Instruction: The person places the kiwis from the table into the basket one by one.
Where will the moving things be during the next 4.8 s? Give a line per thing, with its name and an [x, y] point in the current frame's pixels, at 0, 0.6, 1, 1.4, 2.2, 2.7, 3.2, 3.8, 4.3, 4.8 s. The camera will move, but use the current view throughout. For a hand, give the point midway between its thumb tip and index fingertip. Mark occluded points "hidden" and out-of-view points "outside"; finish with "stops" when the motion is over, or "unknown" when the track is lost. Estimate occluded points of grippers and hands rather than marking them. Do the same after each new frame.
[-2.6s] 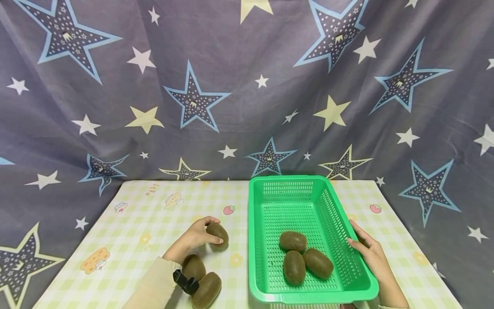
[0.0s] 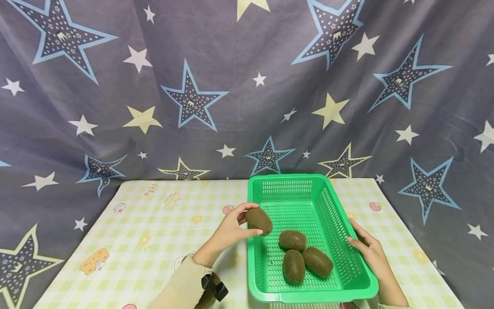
brown kiwi: [259, 221] [273, 267] stops
left hand: [254, 216] [258, 219] [252, 220] [239, 221] [209, 228] [197, 239] [190, 250] [191, 263] stops

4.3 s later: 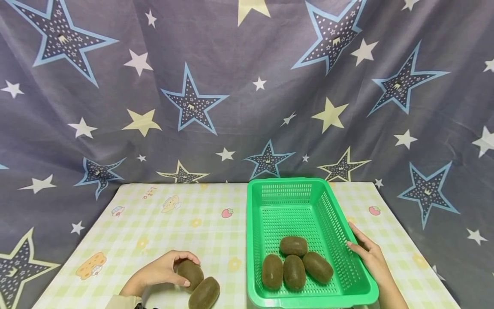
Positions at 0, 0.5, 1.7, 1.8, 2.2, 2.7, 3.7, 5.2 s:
brown kiwi: [190, 274] [188, 271] [207, 250] [210, 249] [220, 245] [227, 242] [240, 236] [270, 245]
left hand: [189, 270] [188, 267] [206, 245] [209, 244] [219, 239] [226, 236] [238, 231] [257, 221]

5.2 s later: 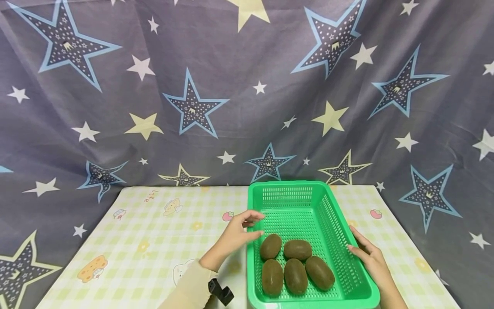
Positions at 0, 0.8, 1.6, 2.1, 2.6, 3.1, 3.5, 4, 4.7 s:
brown kiwi: [203, 297] [203, 297] [203, 297] [204, 296] [207, 290] [219, 261] [227, 251] [241, 239] [262, 237]
left hand: [257, 224] [219, 243] [203, 283] [204, 293] [205, 285] [219, 256] [226, 245] [239, 233] [261, 229]

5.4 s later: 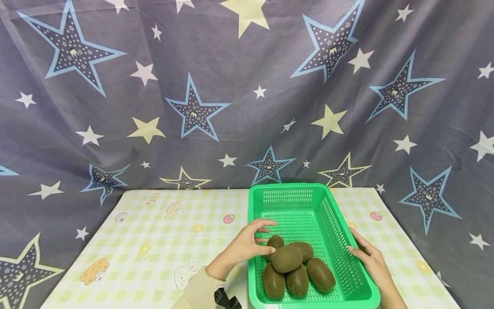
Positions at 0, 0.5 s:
left hand: [270, 235] [255, 228]

